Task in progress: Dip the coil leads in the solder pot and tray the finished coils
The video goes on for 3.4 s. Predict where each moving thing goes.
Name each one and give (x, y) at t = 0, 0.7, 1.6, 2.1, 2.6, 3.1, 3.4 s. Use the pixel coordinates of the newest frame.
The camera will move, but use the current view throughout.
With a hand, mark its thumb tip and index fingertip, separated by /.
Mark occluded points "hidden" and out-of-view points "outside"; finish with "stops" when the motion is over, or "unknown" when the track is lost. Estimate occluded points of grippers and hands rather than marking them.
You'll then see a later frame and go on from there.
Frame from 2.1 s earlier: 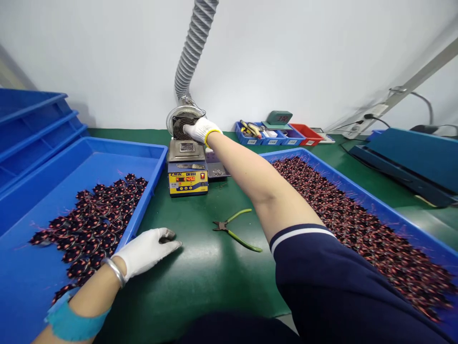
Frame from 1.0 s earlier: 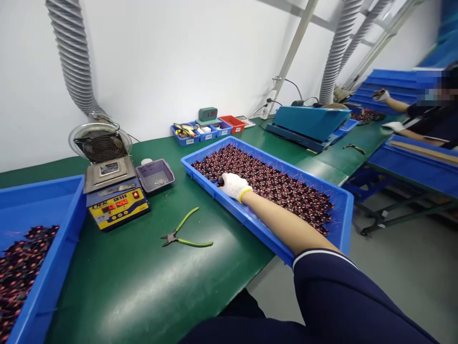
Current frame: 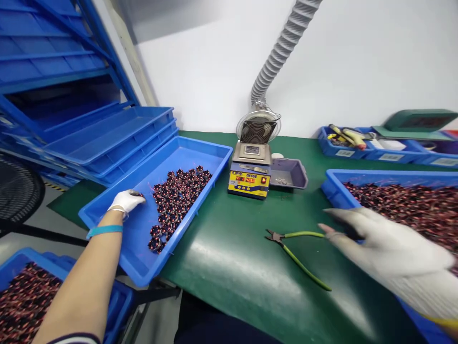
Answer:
black coil with copper windings: (137, 195) (246, 215) (247, 217) (254, 204) (272, 134) (268, 141) (267, 141)
left hand: (148, 195)/(143, 191) (234, 227)/(220, 181) (234, 215)/(228, 223) (228, 206)/(224, 213) (232, 245)/(229, 239) stops

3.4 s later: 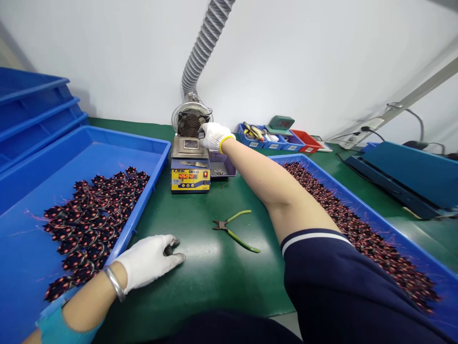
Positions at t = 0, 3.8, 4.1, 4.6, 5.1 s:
black coil with copper windings: hidden hidden hidden (35, 237) (21, 232)
left hand: (182, 254)/(179, 244) (53, 225)/(24, 206) (31, 237)/(4, 212) (53, 235)/(44, 227) (49, 226)/(36, 222)
right hand: (202, 140)/(199, 132) (228, 217)/(225, 209) (189, 242)/(183, 234) (183, 256)/(178, 250) (185, 251)/(178, 239)

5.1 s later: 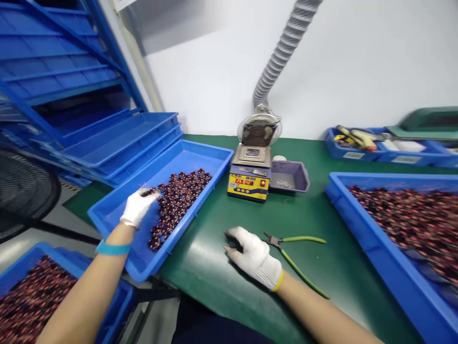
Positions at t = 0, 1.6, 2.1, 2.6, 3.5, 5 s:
black coil with copper windings: (150, 193) hidden (255, 139) (267, 130) (272, 134) hidden
left hand: (159, 193)/(154, 190) (234, 246)/(235, 228) (234, 245)/(235, 228) (235, 246)/(235, 228) (234, 246)/(234, 228) (135, 168)/(133, 166)

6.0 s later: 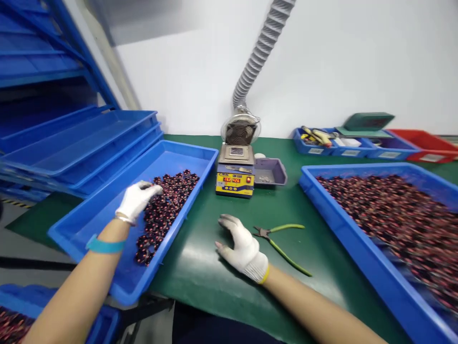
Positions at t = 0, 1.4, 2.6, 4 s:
black coil with copper windings: (148, 188) (229, 217) (231, 218) (228, 222)
left hand: (160, 187)/(156, 190) (226, 209)/(220, 204) (220, 215)/(221, 197) (214, 198)/(214, 204)
right hand: (219, 241)/(219, 219) (234, 226)/(224, 211) (239, 224)/(225, 214) (234, 227)/(223, 216)

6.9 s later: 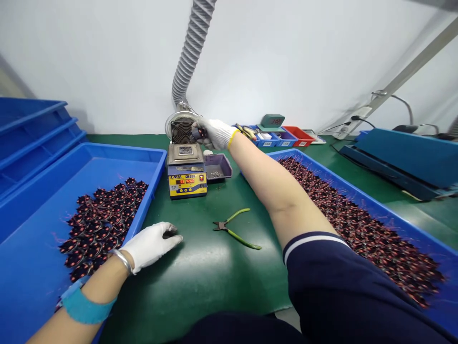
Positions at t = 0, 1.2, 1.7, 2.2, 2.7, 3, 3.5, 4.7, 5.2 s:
black coil with copper windings: (200, 132) (306, 186) (289, 205) hidden hidden hidden hidden hidden hidden
black coil with copper windings: hidden hidden hidden hidden hidden (63, 249) (55, 254) (181, 226) (177, 234)
right hand: (193, 118)/(195, 130) (304, 194)/(294, 178) (287, 209)/(284, 201) unknown

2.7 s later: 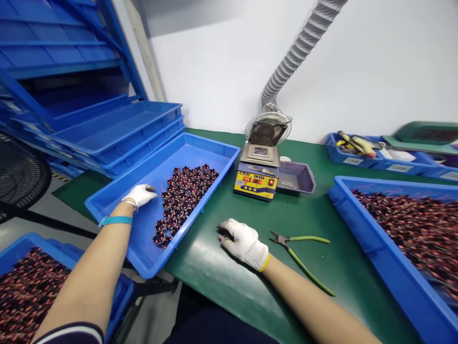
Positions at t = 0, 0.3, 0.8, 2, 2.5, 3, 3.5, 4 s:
black coil with copper windings: hidden (164, 196) (161, 197) (245, 215) (240, 221) (240, 217) (243, 219) (238, 229)
left hand: (161, 195)/(159, 194) (164, 192)/(161, 195) (165, 194)/(161, 197) (245, 208)/(238, 202) (221, 179)/(217, 180) (226, 189)/(224, 189) (232, 197)/(227, 200) (242, 212)/(237, 216)
right hand: (223, 236)/(219, 228) (229, 237)/(225, 227) (231, 239)/(226, 228) (244, 225)/(238, 206) (240, 234)/(234, 213) (238, 230)/(234, 209) (241, 235)/(233, 213) (238, 246)/(227, 224)

